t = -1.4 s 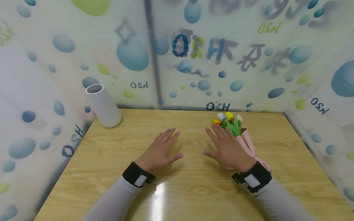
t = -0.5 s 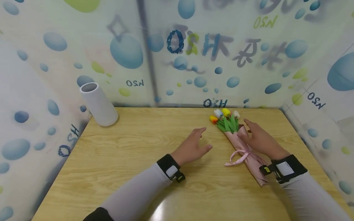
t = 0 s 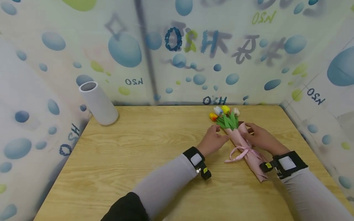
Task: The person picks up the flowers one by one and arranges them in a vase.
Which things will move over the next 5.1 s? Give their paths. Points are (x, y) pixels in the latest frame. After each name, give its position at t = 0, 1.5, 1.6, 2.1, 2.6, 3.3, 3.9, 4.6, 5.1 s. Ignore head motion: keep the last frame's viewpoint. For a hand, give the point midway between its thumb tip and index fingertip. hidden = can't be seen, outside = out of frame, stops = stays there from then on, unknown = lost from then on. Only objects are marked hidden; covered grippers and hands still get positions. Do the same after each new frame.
tulip bouquet in pink wrapping: (238, 138) (231, 140) (229, 140) (218, 140) (209, 140) (196, 139) (192, 137) stops
pink ribbon: (242, 151) (234, 152) (233, 152) (223, 153) (210, 153) (197, 151) (192, 148) stops
left hand: (222, 131) (223, 135) (222, 135) (211, 135) (202, 135) (188, 134) (183, 132) (176, 132) (175, 144)
right hand: (240, 128) (231, 135) (229, 135) (218, 136) (209, 136) (196, 134) (193, 132) (198, 130) (197, 138)

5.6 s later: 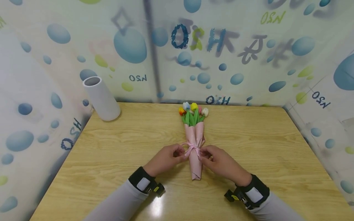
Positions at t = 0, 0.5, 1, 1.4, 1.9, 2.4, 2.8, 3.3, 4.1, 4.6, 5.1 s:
right hand: (196, 156) (195, 156) (196, 156) (197, 154) (197, 155) (200, 155) (205, 157) (209, 158) (217, 162) (218, 160) (204, 156)

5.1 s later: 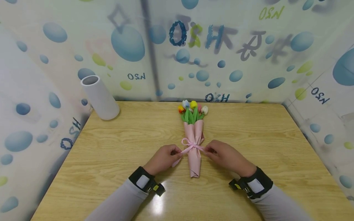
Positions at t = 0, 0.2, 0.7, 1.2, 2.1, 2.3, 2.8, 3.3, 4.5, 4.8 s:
right hand: (203, 154) (200, 152) (199, 152) (201, 153) (211, 156) (213, 157) (215, 159) (203, 155) (196, 153) (196, 153)

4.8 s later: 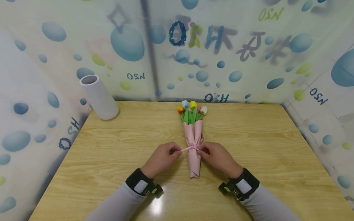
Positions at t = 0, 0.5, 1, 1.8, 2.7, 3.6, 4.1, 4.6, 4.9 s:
left hand: (178, 153) (172, 154) (166, 153) (159, 150) (183, 151) (176, 148) (167, 143) (149, 139) (144, 140)
right hand: (195, 153) (195, 153) (195, 153) (197, 154) (196, 154) (200, 151) (207, 151) (216, 148) (219, 148)

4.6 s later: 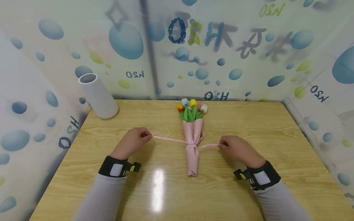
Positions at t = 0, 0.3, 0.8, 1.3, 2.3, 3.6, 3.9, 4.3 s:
left hand: (149, 137) (144, 139) (142, 140) (160, 132) (185, 146) (179, 147) (178, 149) (181, 147)
right hand: (216, 147) (219, 146) (222, 147) (210, 136) (191, 145) (196, 146) (197, 146) (191, 144)

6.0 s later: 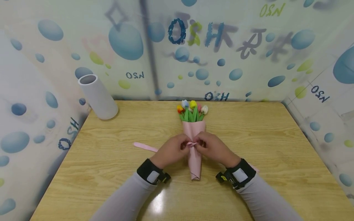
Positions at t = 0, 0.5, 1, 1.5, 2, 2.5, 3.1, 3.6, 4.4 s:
pink ribbon: (192, 144) (192, 144) (191, 146) (184, 152) (183, 153) (151, 156) stops
left hand: (187, 147) (185, 146) (159, 145) (129, 150) (117, 145) (155, 135) (184, 138) (187, 139) (190, 139)
right hand: (192, 145) (193, 145) (213, 147) (236, 149) (248, 144) (218, 134) (199, 135) (193, 141) (194, 140)

